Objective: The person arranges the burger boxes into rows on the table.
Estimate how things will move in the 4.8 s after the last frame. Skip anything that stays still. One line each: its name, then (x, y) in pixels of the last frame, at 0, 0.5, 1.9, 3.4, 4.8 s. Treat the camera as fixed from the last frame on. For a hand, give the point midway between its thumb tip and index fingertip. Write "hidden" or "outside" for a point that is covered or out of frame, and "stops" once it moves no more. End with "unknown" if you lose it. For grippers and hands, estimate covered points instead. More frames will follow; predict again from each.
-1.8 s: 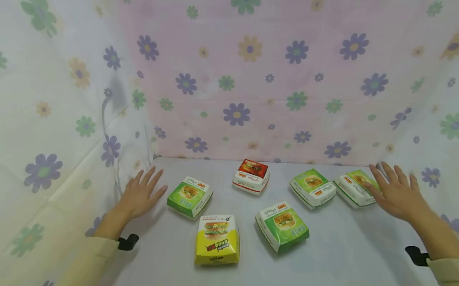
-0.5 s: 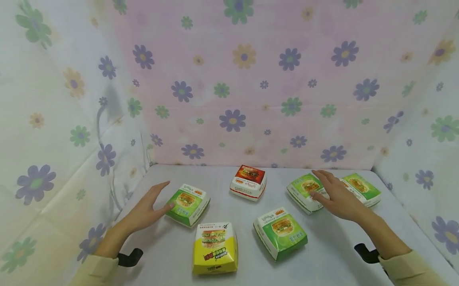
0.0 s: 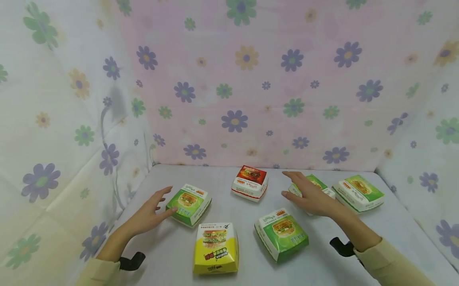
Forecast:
right hand: (278, 182) (245, 187) (195, 193) (200, 203) (194, 186)

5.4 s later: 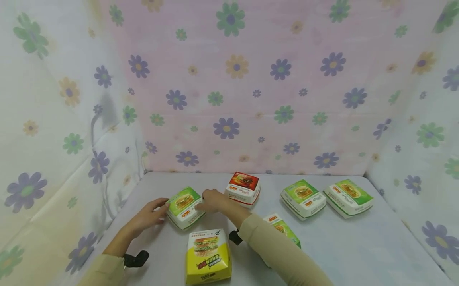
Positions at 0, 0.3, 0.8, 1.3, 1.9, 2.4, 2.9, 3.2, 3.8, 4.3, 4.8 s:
green and white burger box: (186, 208) (187, 208) (187, 207) (190, 204) (190, 202) (197, 186) (204, 179) (205, 175) (208, 175) stops
red and white burger box: (242, 189) (242, 189) (242, 189) (242, 189) (242, 189) (242, 189) (248, 186) stops
left hand: (166, 203) (166, 199) (167, 210) (171, 207) (174, 203) (182, 187) (190, 178) (191, 174) (195, 175) stops
right hand: (195, 205) (197, 202) (195, 197) (197, 204) (196, 206) (201, 193) (208, 185) stops

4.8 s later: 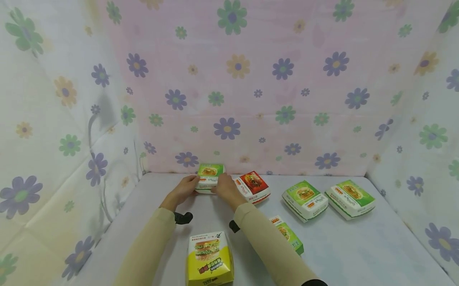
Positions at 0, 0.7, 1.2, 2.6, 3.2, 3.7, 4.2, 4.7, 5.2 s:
left hand: (196, 178) (194, 178) (186, 179) (196, 234) (201, 230) (198, 226) (191, 240) (193, 236) (194, 231)
right hand: (212, 185) (212, 189) (213, 189) (218, 232) (219, 249) (219, 239) (199, 229) (210, 237) (215, 240)

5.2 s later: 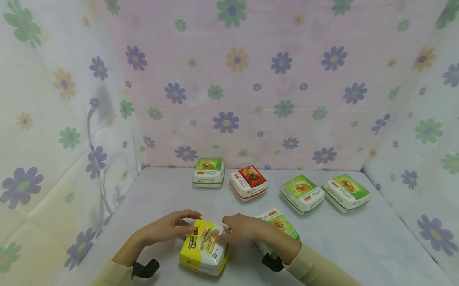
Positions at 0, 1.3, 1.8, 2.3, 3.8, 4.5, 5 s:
yellow and white burger box: (205, 247) (209, 246) (208, 245) (207, 246) (210, 226) (209, 218) (206, 212)
left hand: (193, 223) (193, 223) (193, 223) (191, 229) (194, 212) (193, 204) (190, 200)
right hand: (214, 232) (215, 240) (217, 241) (221, 247) (219, 229) (218, 220) (215, 214)

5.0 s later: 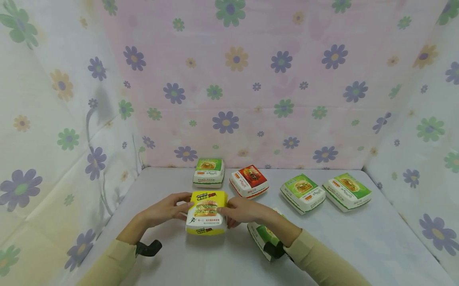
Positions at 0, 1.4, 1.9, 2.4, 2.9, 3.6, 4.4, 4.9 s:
yellow and white burger box: (207, 212) (199, 204) stops
left hand: (190, 201) (182, 193) (181, 195) (182, 197) (182, 197) (181, 191) (189, 182) (202, 178)
right hand: (215, 215) (205, 206) (203, 208) (204, 209) (205, 208) (212, 206) (236, 188) (251, 184)

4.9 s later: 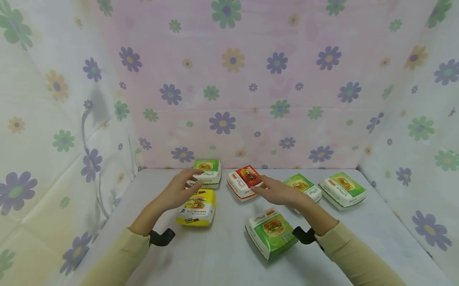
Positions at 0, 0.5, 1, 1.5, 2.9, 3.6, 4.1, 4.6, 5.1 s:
left hand: (200, 178) (211, 175) (221, 171) (226, 168) (232, 175) (235, 182) (235, 181) (238, 184) (238, 186)
right hand: (249, 184) (262, 181) (264, 182) (260, 186) (257, 182) (257, 179) (258, 185) (257, 186) (254, 186)

